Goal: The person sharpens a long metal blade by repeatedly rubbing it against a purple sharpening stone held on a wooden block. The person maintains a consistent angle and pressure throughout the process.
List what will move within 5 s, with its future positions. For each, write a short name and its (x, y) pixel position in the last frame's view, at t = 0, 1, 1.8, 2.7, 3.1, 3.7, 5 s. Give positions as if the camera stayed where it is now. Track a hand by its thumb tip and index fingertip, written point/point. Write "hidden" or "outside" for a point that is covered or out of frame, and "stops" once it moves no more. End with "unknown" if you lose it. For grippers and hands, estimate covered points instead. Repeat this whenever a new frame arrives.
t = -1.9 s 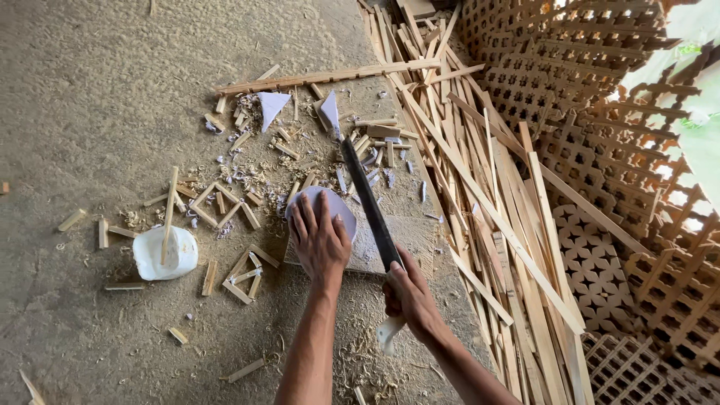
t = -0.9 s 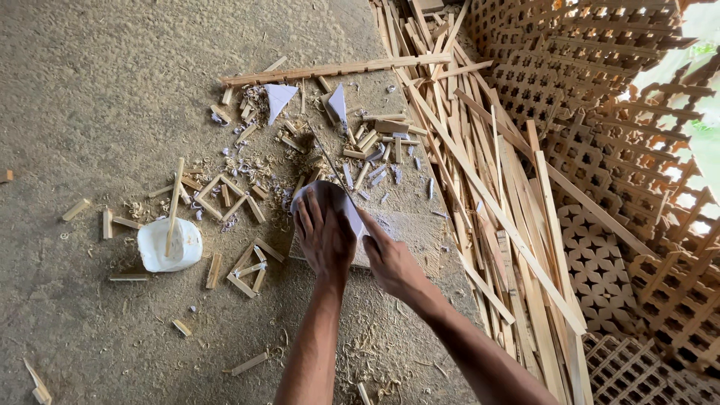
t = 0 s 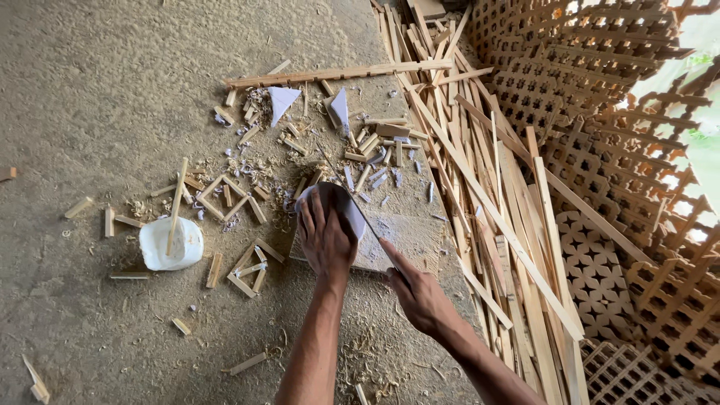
long metal blade with white handle: (368, 224) (401, 273) (418, 252) (392, 220) (396, 220) (397, 214) (396, 211)
purple rounded disc: (330, 213) (326, 204) (329, 207) (346, 229) stops
left hand: (348, 220)/(330, 195) (338, 202)/(321, 180) (367, 204)/(342, 172) (309, 199)/(314, 222) (310, 235)/(315, 237) (318, 239)/(322, 243) (387, 257)/(356, 210)
right hand: (392, 271)/(385, 239) (435, 351)/(430, 310) (440, 316)/(436, 286) (400, 282)/(411, 238) (402, 281)/(411, 240) (404, 277)/(413, 242) (415, 252)/(413, 242)

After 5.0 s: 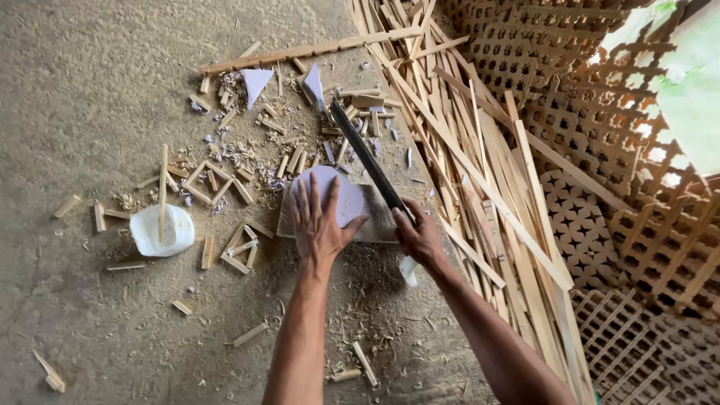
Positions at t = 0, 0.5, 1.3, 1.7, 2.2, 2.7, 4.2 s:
long metal blade with white handle: (375, 175) (363, 184) (361, 188) (351, 175) (357, 183) (352, 177) (414, 187)
purple rounded disc: (326, 198) (326, 196) (324, 194) (324, 194) (324, 195) (323, 197) (323, 215)
left hand: (370, 219)/(336, 177) (357, 210)/(330, 179) (363, 209)/(328, 175) (363, 209)/(330, 177) (362, 208)/(330, 178) (363, 209)/(329, 178) (356, 239)/(335, 193)
right hand: (397, 212)/(395, 204) (365, 225)/(368, 207) (368, 224)/(366, 204) (368, 232)/(366, 207) (371, 232)/(369, 208) (370, 232)/(366, 208) (411, 260)/(434, 216)

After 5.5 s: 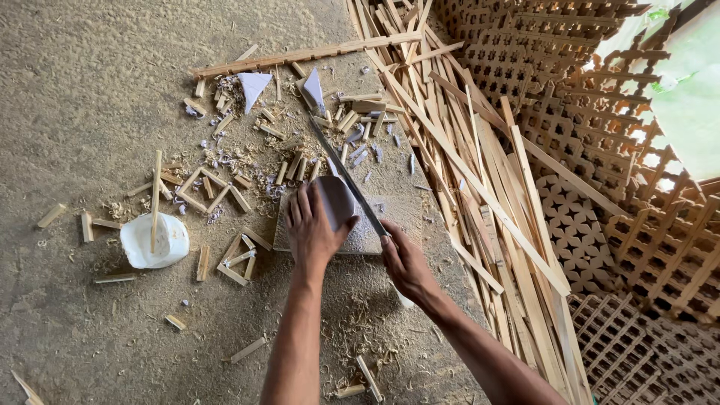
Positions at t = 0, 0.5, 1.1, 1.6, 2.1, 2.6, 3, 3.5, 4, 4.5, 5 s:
long metal blade with white handle: (359, 198) (358, 197) (351, 190) (368, 217) (375, 236) (362, 208) (359, 208) (356, 207) (355, 204) (346, 196) (348, 193)
left hand: (363, 219)/(317, 185) (352, 221)/(320, 184) (354, 215)/(321, 185) (349, 216)/(319, 184) (342, 209)/(307, 182) (343, 218)/(309, 192) (343, 216)/(308, 191) stops
right hand: (386, 242)/(378, 225) (382, 237)/(372, 223) (370, 233)/(364, 216) (387, 259)/(383, 240) (395, 284)/(393, 259) (382, 249)/(373, 230) (377, 247)/(368, 229) (377, 248)/(368, 230) (375, 244)/(368, 227) (364, 239)/(361, 219) (367, 238)/(363, 219)

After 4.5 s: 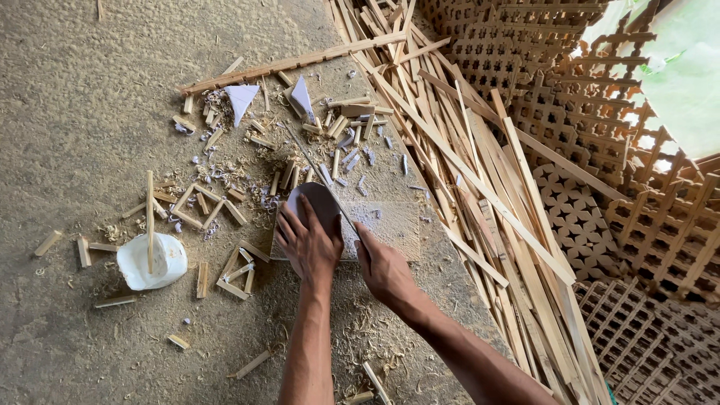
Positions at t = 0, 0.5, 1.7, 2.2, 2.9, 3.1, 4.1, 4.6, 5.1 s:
long metal blade with white handle: (338, 202) (340, 200) (341, 205) (356, 227) (342, 206) (341, 205) (360, 230) (402, 214) (418, 186)
purple rounded disc: (309, 214) (309, 214) (310, 214) (304, 212) (307, 214) (307, 214) (303, 211) (317, 222) (311, 229)
flat dusty wooden block: (345, 232) (345, 232) (345, 232) (345, 232) (345, 232) (345, 232) (345, 232) (349, 243) (361, 228)
left hand: (340, 218)/(301, 198) (340, 218)/(301, 199) (342, 219)/(302, 201) (331, 215)/(294, 195) (336, 218)/(297, 202) (338, 217)/(299, 201) (325, 211)/(289, 198) (345, 231)/(303, 204) (339, 248)/(306, 208)
right hand: (359, 245)/(354, 224) (362, 244)/(357, 224) (359, 246)/(351, 224) (373, 264)/(370, 242) (359, 237)/(352, 221) (358, 237)/(352, 222) (388, 270)/(382, 248) (409, 292)/(428, 240) (427, 259)/(439, 216)

